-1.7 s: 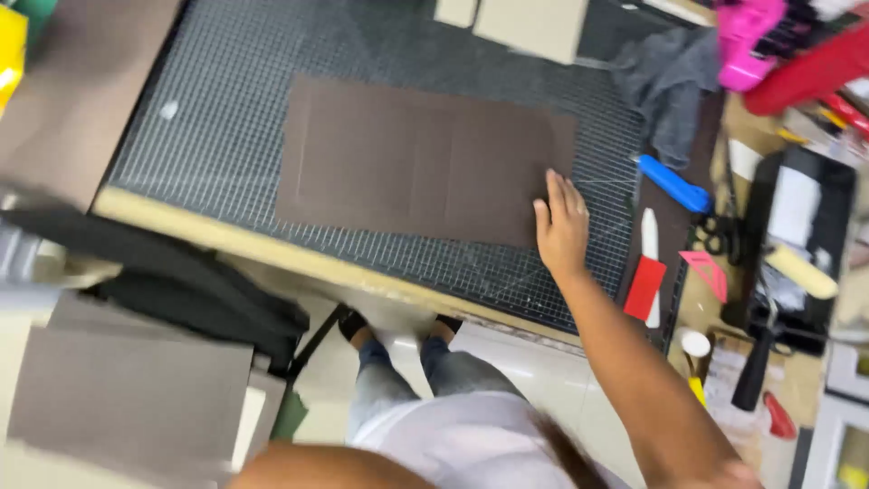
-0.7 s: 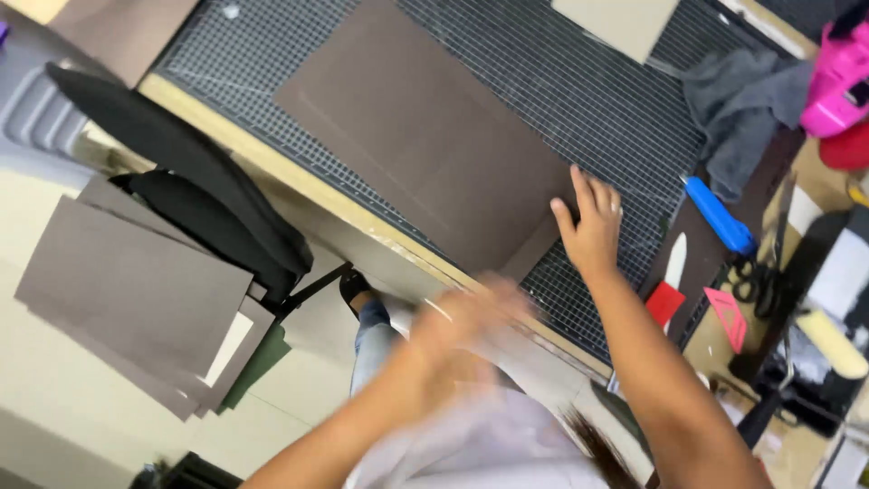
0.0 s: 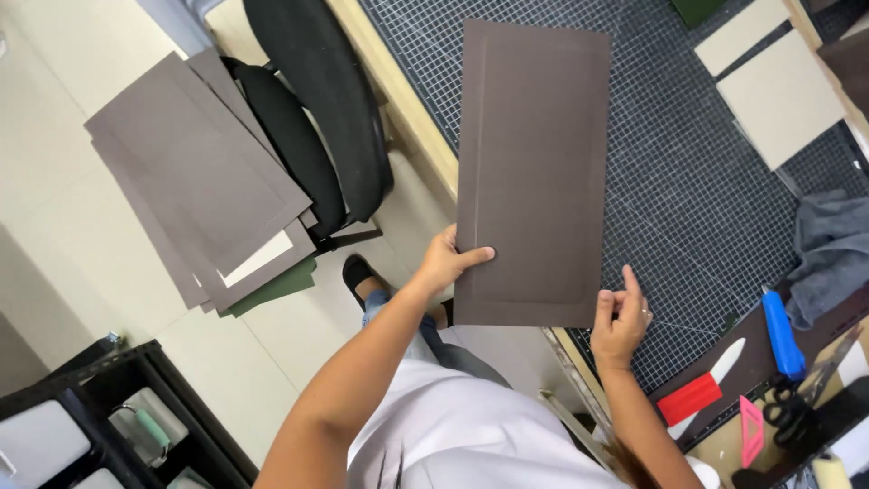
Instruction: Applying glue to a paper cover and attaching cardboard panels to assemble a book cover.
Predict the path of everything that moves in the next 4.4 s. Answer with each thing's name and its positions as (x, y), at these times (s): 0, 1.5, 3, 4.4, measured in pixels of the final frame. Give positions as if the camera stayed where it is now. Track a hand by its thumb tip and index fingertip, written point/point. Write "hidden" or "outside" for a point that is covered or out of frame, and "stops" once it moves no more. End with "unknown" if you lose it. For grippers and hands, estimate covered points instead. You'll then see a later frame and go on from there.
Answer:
brown book cover with glued panels: (532, 174) (562, 159) (556, 147) (556, 147)
red plastic squeegee: (688, 399) (694, 388) (564, 163) (544, 169)
left hand: (499, 252)/(483, 230) (551, 299)/(558, 316) (525, 224)/(537, 198) (527, 224)/(537, 197)
right hand: (606, 292)/(627, 270) (695, 373)/(726, 380) (563, 164)/(558, 154) (549, 165)/(544, 158)

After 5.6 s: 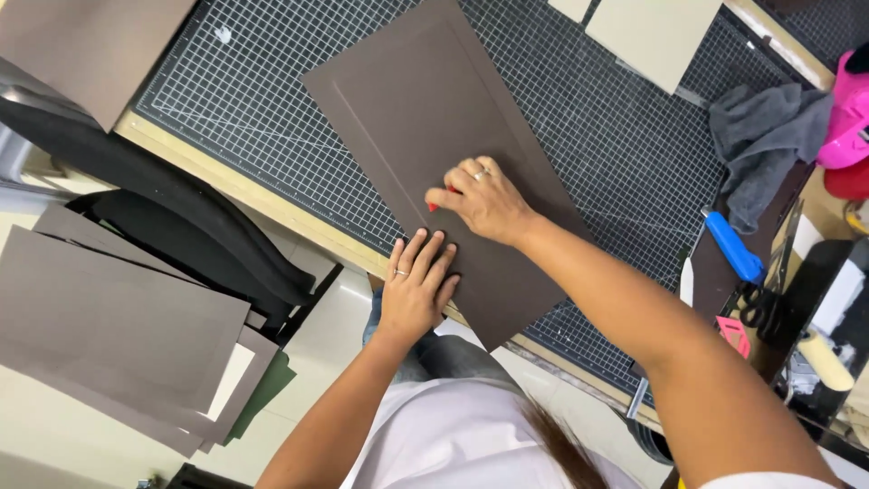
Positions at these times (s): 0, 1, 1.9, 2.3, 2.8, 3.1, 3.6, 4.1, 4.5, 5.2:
brown book cover with glued panels: (452, 170) (452, 170) (452, 170) (452, 170) (452, 170) (452, 170) (452, 170) (437, 230) (437, 221) (296, 295)
red plastic squeegee: (439, 202) (441, 212) (478, 145) (412, 184) (418, 159) (551, 88) (670, 220) stops
left hand: (458, 277)/(455, 246) (455, 277)/(452, 252) (430, 258)/(429, 227) (425, 254)/(424, 230) (423, 260)/(423, 231) (417, 264)/(421, 231) (407, 313)/(408, 309) (405, 362)/(402, 351) (480, 366)/(470, 349) (249, 432)/(251, 413)
right hand: (449, 199)/(432, 198) (445, 221)/(451, 190) (485, 161)/(502, 124) (421, 186)/(431, 157) (430, 166)/(438, 131) (552, 104)/(575, 76) (595, 214)/(610, 192) (528, 328)/(539, 296) (548, 331)/(558, 302) (550, 332)/(560, 300)

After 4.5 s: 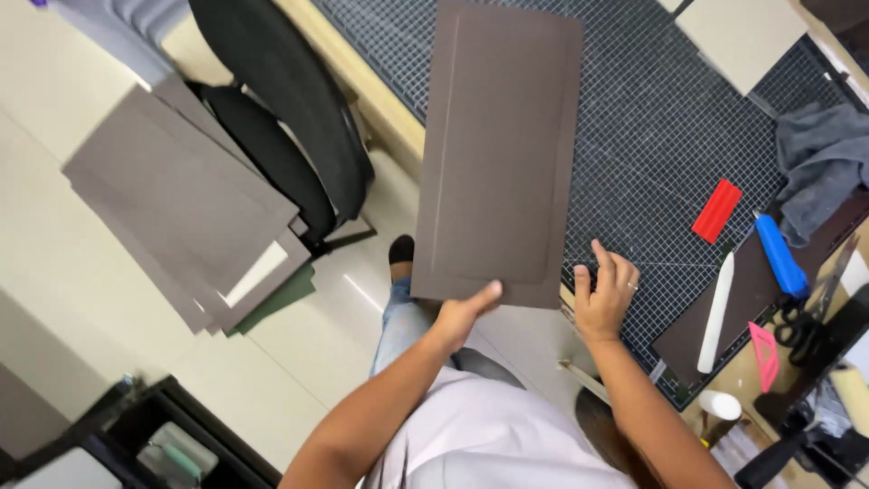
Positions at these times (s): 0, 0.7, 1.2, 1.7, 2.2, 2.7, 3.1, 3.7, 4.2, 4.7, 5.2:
brown book cover with glued panels: (498, 153) (375, 132) outside (138, 93) stops
plain brown paper sheet: outside outside outside outside outside outside outside (518, 142) (530, 148) (612, 129) (640, 93)
left hand: (507, 282)/(496, 282) (304, 222)/(305, 221) outside (255, 79)/(245, 55) outside outside outside (453, 182)/(472, 182) (432, 159)/(453, 156) outside outside
right hand: (580, 270)/(596, 245) (583, 268)/(597, 244) (579, 263)/(602, 240) (589, 255)/(623, 239) (598, 262)/(633, 248) (596, 262)/(631, 248) (592, 262)/(626, 248) (566, 219)/(610, 187) (649, 244)/(671, 199) (800, 190)/(811, 209) outside/(867, 163)

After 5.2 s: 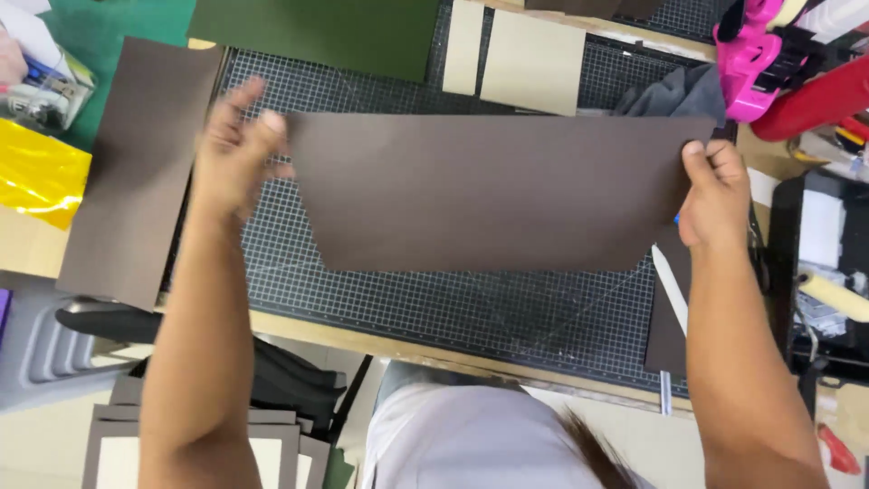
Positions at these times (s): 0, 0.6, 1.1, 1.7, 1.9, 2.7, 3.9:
red plastic squeegee: (615, 226) (615, 226) (615, 226) (615, 226) (620, 208) (646, 222) (647, 226)
plain brown paper sheet: (489, 190) (493, 160) (482, 180) (421, 223) (421, 216) (427, 216) (463, 244)
left hand: (284, 130)/(271, 97) (330, 119)/(332, 91) (327, 115)/(319, 94) (518, 331)/(530, 275) (510, 308)/(527, 275) (446, 216)/(447, 212) (443, 237)/(431, 199)
right hand: (691, 147)/(695, 159) (638, 216)/(645, 199) (613, 256)/(621, 238) (550, 262)/(555, 253) (591, 241)/(607, 217) (620, 253)/(633, 233) (602, 239)/(629, 221)

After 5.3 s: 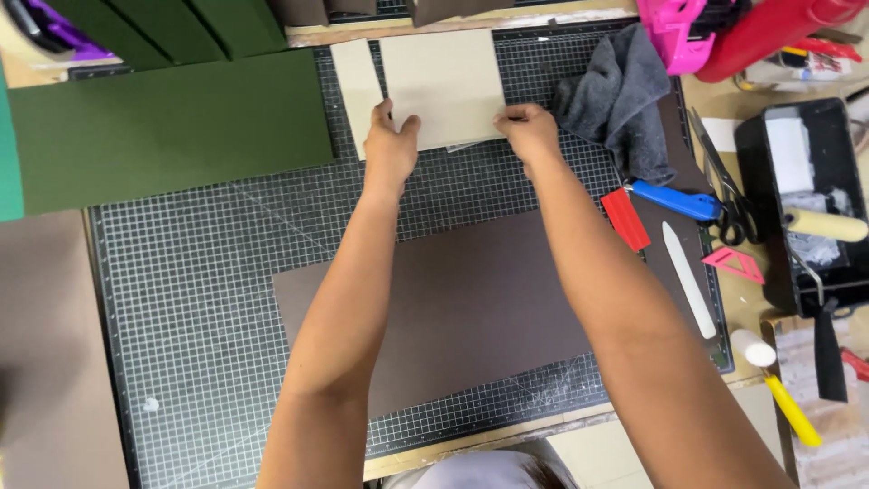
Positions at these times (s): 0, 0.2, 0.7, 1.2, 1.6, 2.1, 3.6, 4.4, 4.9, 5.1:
square cream cardboard panel: (443, 88) (442, 86) (443, 95) (441, 174) (368, 322) (372, 327) (372, 327) (372, 327) (372, 320) (371, 320)
square cream cardboard panel: hidden hidden hidden (512, 162) (536, 284) (527, 289) stops
narrow cream cardboard spine strip: (357, 92) (357, 92) (357, 92) (357, 92) (357, 92) (364, 82) (446, 281) (455, 304) (458, 312) (458, 312)
left hand: (414, 118)/(389, 105) (414, 118)/(388, 105) (408, 138)/(378, 106) (407, 233)/(394, 212) (338, 378)/(320, 360) (390, 146)/(371, 135) (473, 347)/(445, 319) (471, 355)/(442, 332) (395, 343)/(320, 326) (390, 350)/(313, 335)
right hand: (500, 117)/(507, 110) (497, 116)/(506, 108) (494, 123)/(505, 121) (543, 179)/(544, 177) (592, 299)/(592, 275) (585, 297)/(585, 284) (577, 299)/(586, 279) (573, 301)/(581, 281) (570, 310)/(586, 286) (569, 311)/(585, 286)

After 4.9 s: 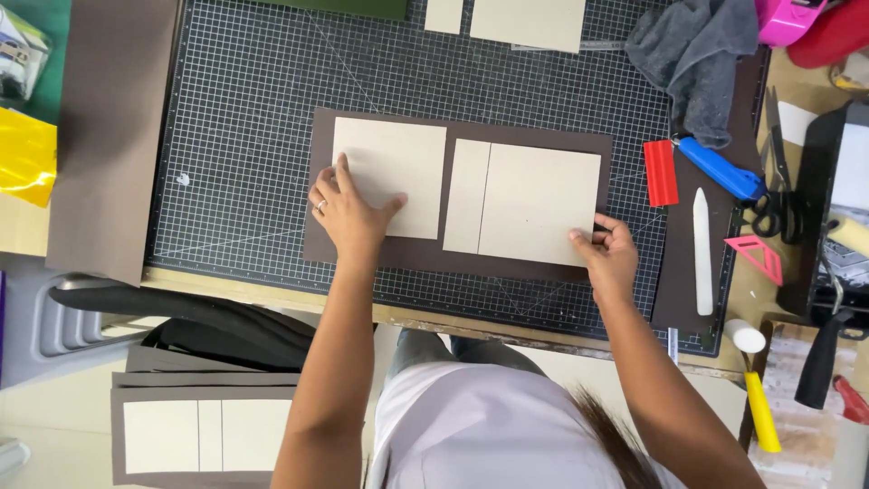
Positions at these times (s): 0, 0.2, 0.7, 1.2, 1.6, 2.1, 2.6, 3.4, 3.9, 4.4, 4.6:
left hand: (400, 207)/(340, 162) (394, 213)/(332, 168) (373, 201)/(337, 179) (355, 197)/(336, 185) (351, 198)/(336, 184) (353, 196)/(339, 182) (359, 208)/(336, 188) (348, 211)/(331, 192) (343, 211)/(330, 192) (342, 213)/(329, 193) (342, 205)/(323, 178)
right hand: (571, 235)/(595, 220) (571, 235)/(594, 220) (572, 235)/(596, 220) (572, 235)/(595, 220) (572, 234)/(594, 219) (571, 234)/(594, 219) (574, 238)/(594, 221) (575, 242)/(588, 217) (573, 242)/(587, 217) (574, 241)/(587, 218) (616, 245)/(641, 221)

